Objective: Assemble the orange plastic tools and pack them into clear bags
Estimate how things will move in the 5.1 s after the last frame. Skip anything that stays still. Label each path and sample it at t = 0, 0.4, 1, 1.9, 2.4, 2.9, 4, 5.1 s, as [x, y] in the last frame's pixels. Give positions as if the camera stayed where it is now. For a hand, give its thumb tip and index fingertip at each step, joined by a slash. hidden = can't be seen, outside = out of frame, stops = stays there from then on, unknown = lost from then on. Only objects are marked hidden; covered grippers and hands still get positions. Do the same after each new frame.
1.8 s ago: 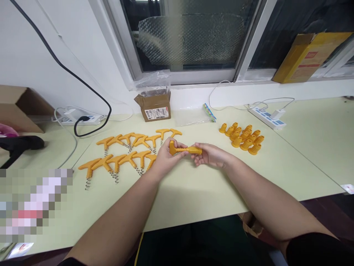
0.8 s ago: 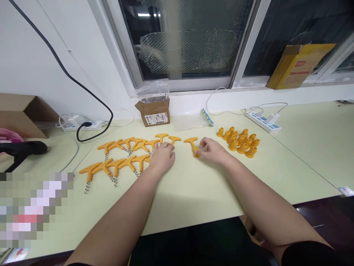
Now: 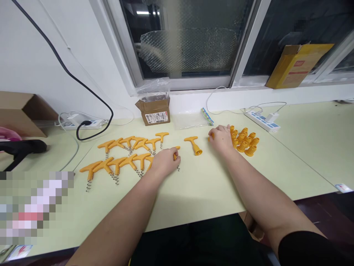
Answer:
orange T-handle corkscrew: [175, 153] [176, 142] [166, 140] [176, 148] [178, 151] [175, 149] [204, 138] [204, 137]
orange plastic sleeve: [212, 136] [209, 135] [195, 147] [195, 147] [198, 154] [194, 151] [207, 147] [209, 147]
orange T-handle corkscrew: [162, 136] [162, 136] [162, 136] [162, 136] [162, 136] [162, 136] [169, 144] [172, 128]
left hand: [177, 158]/[177, 158] [178, 147]/[171, 144] [175, 142]/[162, 135] [186, 150]/[176, 147] [190, 155]/[177, 151] [186, 152]/[174, 148] [168, 150]/[170, 146] [169, 137]/[170, 138]
right hand: [212, 136]/[209, 135] [204, 137]/[205, 134] [194, 150]/[193, 145] [192, 149]/[192, 147] [192, 146]/[193, 153] [193, 144]/[194, 152] [206, 143]/[211, 143] [227, 134]/[224, 132]

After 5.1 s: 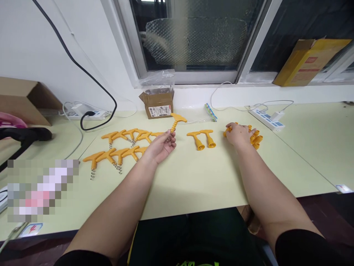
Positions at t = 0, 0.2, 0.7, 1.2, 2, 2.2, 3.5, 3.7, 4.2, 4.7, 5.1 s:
orange T-handle corkscrew: [176, 122] [182, 127] [171, 133] [174, 133] [176, 143] [178, 144] [178, 145] [181, 138] [184, 139] [184, 135] [184, 135]
orange plastic sleeve: [227, 133] [226, 132] [211, 132] [197, 145] [198, 142] [198, 144] [195, 145] [194, 144] [190, 148] [187, 145] [187, 145]
left hand: [172, 131]/[173, 132] [178, 136]/[181, 134] [179, 138]/[178, 136] [181, 138]/[180, 135] [184, 139]/[181, 141] [189, 143]/[185, 144] [190, 150]/[182, 142] [185, 145]/[173, 132] [188, 152]/[189, 146] [176, 145]/[177, 138] [159, 143]/[159, 138]
right hand: [230, 131]/[227, 129] [230, 130]/[228, 127] [210, 134]/[209, 127] [194, 148]/[196, 145] [195, 145]/[197, 141] [195, 147]/[195, 143] [198, 141]/[196, 141] [193, 149]/[194, 142] [188, 153]/[190, 149] [194, 148]/[191, 139] [211, 140]/[212, 138]

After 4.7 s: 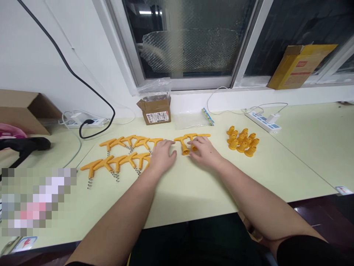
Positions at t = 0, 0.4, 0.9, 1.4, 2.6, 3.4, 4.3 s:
orange T-handle corkscrew: [156, 141] [155, 140] [157, 144] [161, 137] [175, 146] [174, 149] [174, 150]
orange plastic sleeve: hidden [230, 132] [230, 132] [231, 132] [193, 147] [195, 152] [195, 152]
left hand: [174, 150]/[175, 143] [157, 148]/[157, 143] [158, 148]/[159, 147] [164, 140]/[153, 132] [182, 146]/[173, 138] [187, 152]/[175, 148] [187, 155]/[174, 151]
right hand: [191, 152]/[188, 144] [208, 144]/[209, 142] [221, 133]/[223, 131] [228, 137]/[231, 134] [192, 150]/[194, 145] [192, 147]/[192, 145] [194, 142]/[192, 152]

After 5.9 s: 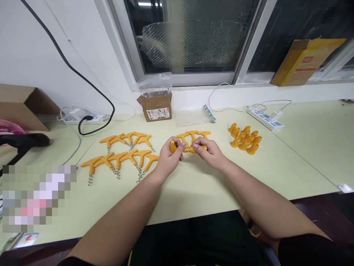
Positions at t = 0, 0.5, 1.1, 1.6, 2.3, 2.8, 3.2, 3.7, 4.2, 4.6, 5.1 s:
orange T-handle corkscrew: [176, 148] [179, 152] [179, 157] [177, 147] [174, 145] [173, 144] [174, 145] [177, 158] [173, 147] [172, 144] [173, 142]
left hand: [186, 144]/[179, 149] [191, 151]/[183, 155] [191, 153]/[181, 159] [188, 142]/[178, 149] [183, 138]/[174, 146] [186, 141]/[174, 146] [186, 142]/[175, 147] [190, 158]/[181, 160] [181, 142]/[176, 147] [180, 139]/[174, 142] [180, 139]/[172, 141]
right hand: [194, 146]/[195, 150] [194, 143]/[198, 150] [192, 146]/[199, 151] [197, 143]/[198, 152] [193, 149]/[193, 145] [193, 152]/[192, 144] [192, 152]/[192, 145] [193, 149]/[196, 153] [194, 151]/[194, 145] stops

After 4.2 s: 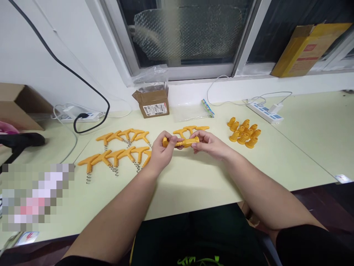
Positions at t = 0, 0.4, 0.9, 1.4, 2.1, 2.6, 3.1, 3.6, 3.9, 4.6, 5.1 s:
orange T-handle corkscrew: [170, 143] [170, 140] [171, 137] [177, 124] [167, 127] [171, 138] [172, 136] [172, 134] stops
orange plastic sleeve: [191, 141] [190, 140] [191, 140] [196, 131] [168, 141] [170, 148] [174, 152] [174, 149] [174, 147] [174, 143] [174, 143]
left hand: [178, 138]/[173, 143] [176, 134]/[172, 138] [177, 135]/[170, 137] [181, 138]/[173, 132] [172, 137]/[170, 135] [173, 147]/[172, 142] [179, 153]/[181, 139] [183, 148]/[184, 139] [181, 145]/[184, 138] [155, 137]/[153, 134] [151, 143]/[151, 141]
right hand: [191, 147]/[191, 140] [190, 146]/[191, 137] [190, 146]/[193, 138] [195, 138]/[197, 134] [197, 140]/[196, 134] [201, 140]/[202, 136] [203, 142]/[201, 137] [202, 141]/[200, 138] [202, 141]/[200, 137] [205, 133]/[205, 129] [233, 134]/[237, 131]

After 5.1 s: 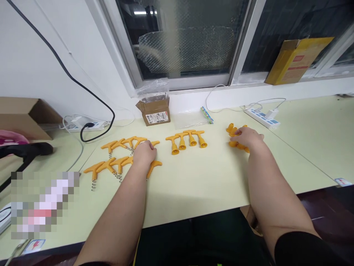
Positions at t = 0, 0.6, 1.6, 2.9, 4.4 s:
orange T-handle corkscrew: [152, 145] [166, 141] [176, 145] [179, 152] [208, 135]
orange plastic sleeve: [235, 143] [207, 141] [195, 145] [198, 156] [212, 143]
left hand: [154, 150]/[153, 148] [168, 138]/[163, 135] [182, 142]/[178, 144] [191, 156]/[179, 153] [159, 160]/[161, 156]
right hand: [232, 139]/[235, 136] [209, 144]/[207, 139] [194, 149]/[194, 143] [193, 151]/[195, 154] [236, 132]/[237, 129]

